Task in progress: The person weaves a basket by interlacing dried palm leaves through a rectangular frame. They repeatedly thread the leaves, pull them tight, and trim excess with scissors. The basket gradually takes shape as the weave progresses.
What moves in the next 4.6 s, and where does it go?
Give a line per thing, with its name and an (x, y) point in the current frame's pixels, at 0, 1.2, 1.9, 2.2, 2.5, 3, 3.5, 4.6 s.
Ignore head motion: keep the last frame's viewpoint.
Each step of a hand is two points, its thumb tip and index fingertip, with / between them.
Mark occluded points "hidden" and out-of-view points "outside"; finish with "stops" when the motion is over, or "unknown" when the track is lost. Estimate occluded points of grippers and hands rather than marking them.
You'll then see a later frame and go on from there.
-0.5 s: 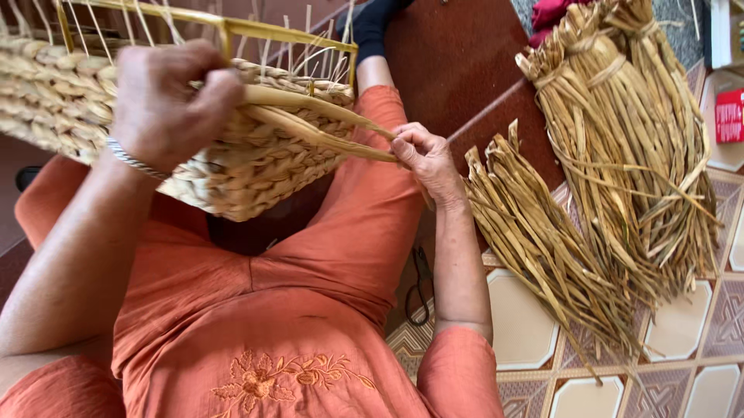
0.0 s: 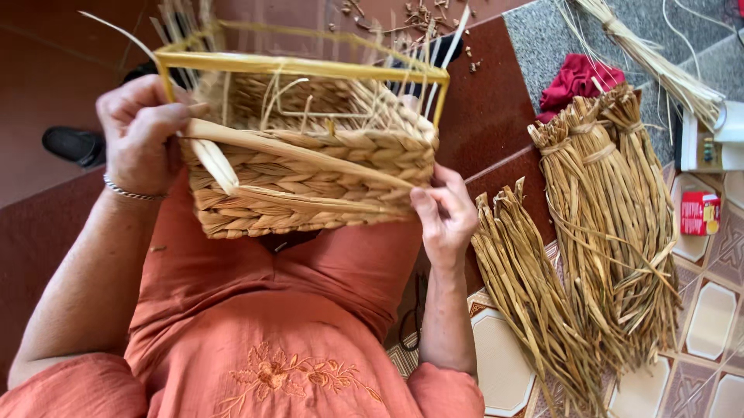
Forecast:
woven basket with yellow frame: (308, 139) (283, 189) (255, 195) (264, 190) (259, 189) (258, 185) (277, 188) (267, 183)
dried palm leaf strip: (308, 156) (284, 230) (244, 241) (257, 216) (244, 211) (241, 223) (263, 232) (263, 254)
dried palm leaf strip: (302, 200) (270, 285) (240, 280) (257, 283) (239, 275) (234, 268) (250, 270) (250, 206)
left hand: (186, 103)/(195, 115) (192, 195)/(192, 173) (203, 238)/(213, 211) (210, 218)/(206, 196) (195, 214)/(187, 206) (206, 191)/(196, 144) (221, 227)/(253, 192) (223, 229)/(202, 224)
right hand: (416, 194)/(417, 195) (359, 260)/(389, 247) (255, 256)/(264, 254) (295, 217)/(304, 216) (270, 221)/(293, 216) (248, 256)/(266, 229) (252, 277)/(263, 260) (270, 207)/(305, 216)

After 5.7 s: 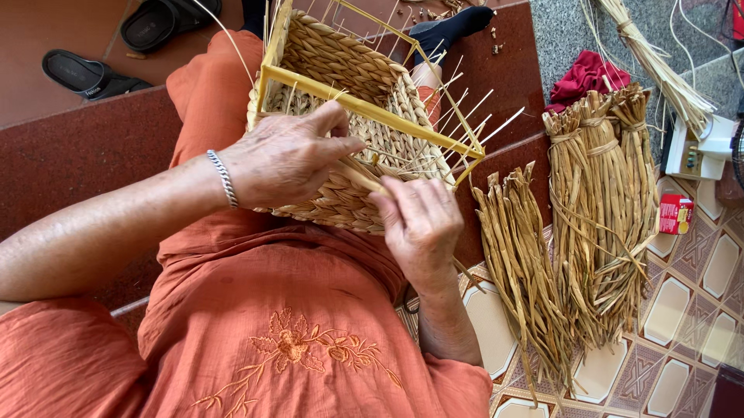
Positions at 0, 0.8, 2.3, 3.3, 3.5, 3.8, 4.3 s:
woven basket with yellow frame: (349, 122) (350, 122) (355, 132) (339, 158) (341, 155) (374, 149) (369, 118)
dried palm leaf strip: (360, 178) (369, 164) (386, 164) (351, 197) (362, 199) (420, 200) hidden
dried palm leaf strip: hidden (375, 234) (372, 175) (337, 218) (348, 223) (407, 224) hidden
dried palm leaf strip: hidden hidden hidden hidden (509, 263) (531, 245) (469, 224)
left hand: (332, 172)/(360, 143) (353, 188)/(336, 167) (362, 121)/(360, 114) (322, 142)/(318, 129) (319, 148)/(314, 135) (352, 161)/(349, 148) (339, 183)/(330, 179)
right hand: (369, 192)/(386, 176) (385, 164)/(397, 165) (380, 185)/(394, 191) (482, 228)/(490, 226) (497, 223)/(497, 223) (525, 237)/(533, 236) (370, 163)/(386, 164)

